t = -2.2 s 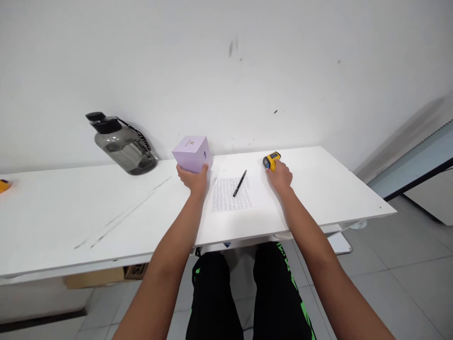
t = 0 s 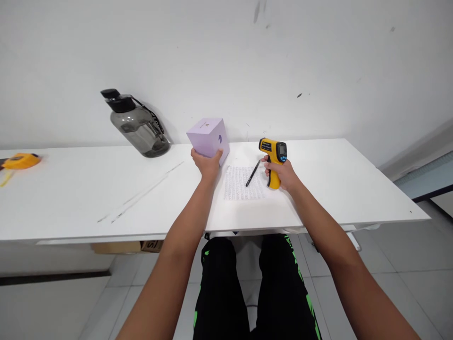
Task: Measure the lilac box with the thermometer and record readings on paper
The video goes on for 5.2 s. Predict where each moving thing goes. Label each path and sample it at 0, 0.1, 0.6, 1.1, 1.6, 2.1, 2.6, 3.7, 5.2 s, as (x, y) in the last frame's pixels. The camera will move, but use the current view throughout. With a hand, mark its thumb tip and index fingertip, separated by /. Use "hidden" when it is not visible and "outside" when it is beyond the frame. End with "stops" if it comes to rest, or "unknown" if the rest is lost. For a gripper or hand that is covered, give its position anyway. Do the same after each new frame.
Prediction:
lilac box: (209, 138) (210, 138) (239, 141) (242, 141) (242, 142) (238, 142) (240, 143) (241, 143) (218, 140)
yellow infrared thermometer: (274, 159) (274, 157) (269, 159) (265, 161) (265, 161) (259, 161) (260, 162) (260, 162) (286, 149)
right hand: (264, 164)/(266, 159) (264, 165)/(266, 160) (257, 171)/(260, 163) (255, 175)/(257, 168) (255, 175)/(257, 168) (251, 176)/(253, 171) (250, 176)/(250, 167) (250, 176)/(251, 168) (271, 152)/(279, 147)

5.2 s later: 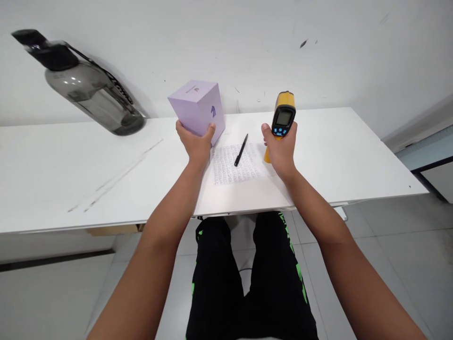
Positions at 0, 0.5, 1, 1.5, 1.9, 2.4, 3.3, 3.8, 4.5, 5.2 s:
yellow infrared thermometer: (282, 119) (282, 116) (273, 118) (268, 123) (272, 126) (277, 134) stops
black pen: (241, 150) (241, 150) (241, 150) (241, 150) (241, 150) (241, 150) (274, 146) (269, 134) stops
right hand: (264, 124)/(274, 118) (263, 124)/(275, 117) (264, 136)/(277, 119) (263, 140)/(271, 125) (269, 139)/(273, 128) (254, 146)/(244, 136) (260, 134)/(259, 142) (252, 136)/(258, 151) (251, 140)/(258, 152) (251, 141)/(258, 152)

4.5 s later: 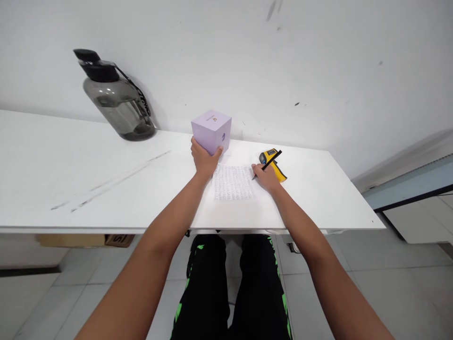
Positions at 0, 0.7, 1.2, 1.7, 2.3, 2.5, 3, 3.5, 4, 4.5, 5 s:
yellow infrared thermometer: (273, 163) (273, 163) (273, 163) (273, 163) (273, 163) (273, 163) (273, 163) (270, 159) (271, 159) (271, 160) (284, 150)
black pen: (268, 163) (266, 164) (266, 164) (266, 163) (267, 172) (261, 177) (240, 173) stops
right hand: (252, 166)/(256, 176) (252, 166)/(257, 176) (253, 164)/(259, 175) (253, 164)/(263, 174) (252, 162)/(252, 168) (250, 167)/(248, 165) (249, 169)/(246, 161) (264, 168)/(270, 158) (266, 167)/(274, 162) (272, 171)/(276, 164) (275, 153)/(275, 154)

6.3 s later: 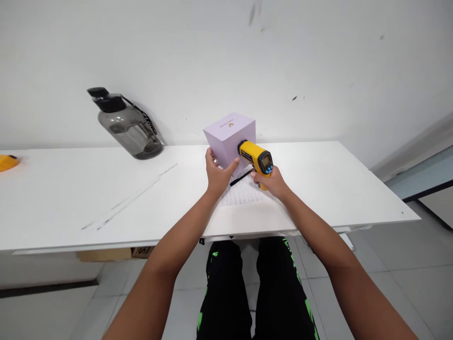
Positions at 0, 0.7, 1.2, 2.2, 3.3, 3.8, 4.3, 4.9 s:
lilac box: (231, 140) (232, 142) (235, 144) (235, 147) stops
yellow infrared thermometer: (257, 160) (261, 161) (266, 162) (256, 162) stops
left hand: (239, 158)/(216, 144) (232, 156)/(222, 148) (232, 157)/(227, 153) (234, 159)/(226, 154) (233, 158)/(223, 153) stops
right hand: (248, 174)/(254, 171) (249, 175)/(247, 164) (249, 177)/(251, 172) (246, 177)/(250, 170) stops

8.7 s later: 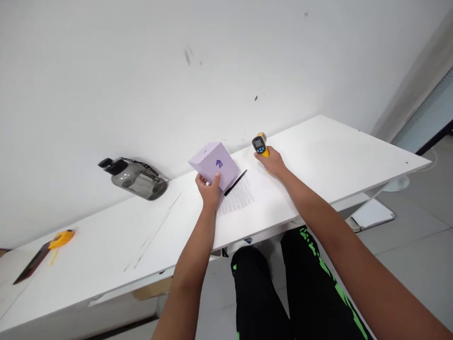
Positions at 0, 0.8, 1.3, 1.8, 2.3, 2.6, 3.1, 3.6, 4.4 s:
lilac box: (214, 166) (196, 167) (196, 171) stops
yellow infrared thermometer: (261, 145) (271, 148) (276, 154) stops
black pen: (236, 182) (236, 182) (236, 182) (244, 204) (251, 222) (273, 190) (263, 206) (261, 200) (264, 201)
paper sheet with writing: (236, 195) (236, 195) (236, 195) (247, 221) (256, 254) (237, 248) stops
left hand: (217, 175)/(203, 174) (208, 176)/(184, 177) (217, 175)/(197, 165) (242, 202)/(228, 190) (248, 222)/(239, 207) (241, 211)/(231, 198) stops
right hand: (254, 156)/(260, 153) (271, 157)/(276, 148) (245, 177)/(243, 178) (256, 195)/(252, 193) (268, 211)/(267, 212) (266, 188)/(267, 191) (248, 194)/(249, 199) (249, 195)/(254, 205) (252, 195)/(253, 205)

